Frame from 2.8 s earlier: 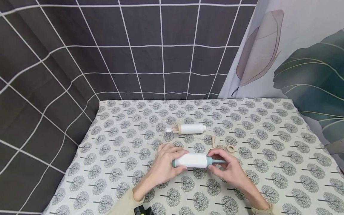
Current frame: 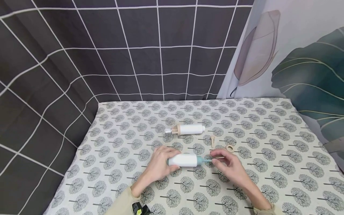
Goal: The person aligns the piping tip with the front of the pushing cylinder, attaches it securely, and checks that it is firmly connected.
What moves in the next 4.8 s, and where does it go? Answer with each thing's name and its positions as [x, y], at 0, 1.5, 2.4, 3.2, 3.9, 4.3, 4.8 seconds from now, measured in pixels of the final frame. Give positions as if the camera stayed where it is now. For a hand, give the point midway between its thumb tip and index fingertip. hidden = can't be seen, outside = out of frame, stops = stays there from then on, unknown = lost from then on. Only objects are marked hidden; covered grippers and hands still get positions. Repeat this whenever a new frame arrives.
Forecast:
left hand: [182, 161] [183, 154] [193, 147] [199, 145] [207, 140] [210, 139] [213, 138]
right hand: [214, 159] [218, 158] [226, 153] [233, 151] [235, 151] stops

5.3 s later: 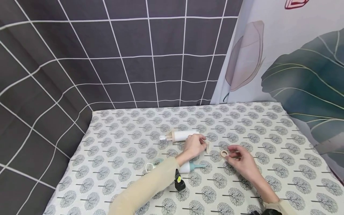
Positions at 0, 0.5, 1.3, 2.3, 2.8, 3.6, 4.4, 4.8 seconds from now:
beige coupler ring: [224, 153] [224, 153] [224, 153] [225, 154] [224, 153] [222, 153] [218, 152] [216, 152]
left hand: [209, 142] [210, 143] [211, 144] [207, 146] [206, 147] [204, 147] stops
right hand: [229, 154] [228, 154] [226, 153] [227, 155] [226, 155] [224, 155] [221, 154] [219, 155]

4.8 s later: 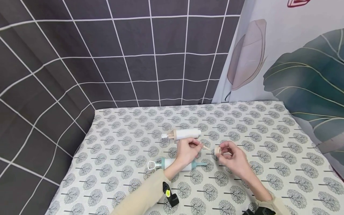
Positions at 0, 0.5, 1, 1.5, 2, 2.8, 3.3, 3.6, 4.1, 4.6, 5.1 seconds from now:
beige piping tip: [205, 148] [206, 147] [206, 148] [207, 149] [210, 150] [214, 152] [214, 152] [215, 153] stops
beige coupler ring: [218, 150] [214, 150] [213, 150] stops
left hand: [205, 146] [204, 146] [205, 147] [206, 148] [208, 150] [209, 153] [210, 154] [210, 154] [210, 155] [209, 153] [202, 148]
right hand: [221, 153] [218, 153] [216, 152] stops

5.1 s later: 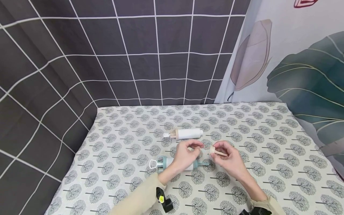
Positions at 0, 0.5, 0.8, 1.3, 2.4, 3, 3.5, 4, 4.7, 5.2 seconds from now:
white and beige syringe cylinder: [188, 134] [188, 134] [188, 134] [188, 134] [188, 134] [188, 134] [187, 134] [184, 139] [186, 146] [186, 149]
left hand: [204, 148] [192, 138] [188, 134] [185, 132] [185, 133] [185, 133] [184, 134] [181, 139] [181, 146] [181, 150]

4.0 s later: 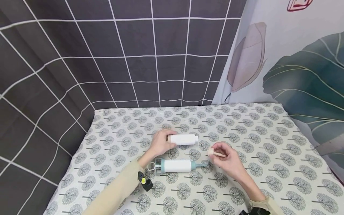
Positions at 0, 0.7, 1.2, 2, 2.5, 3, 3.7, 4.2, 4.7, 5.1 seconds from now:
white and beige syringe cylinder: [182, 140] [184, 147] [184, 150] [184, 152] [184, 153] stops
left hand: [179, 140] [179, 147] [179, 151] [180, 152] [180, 153] stops
right hand: [214, 155] [213, 155] [210, 156] stops

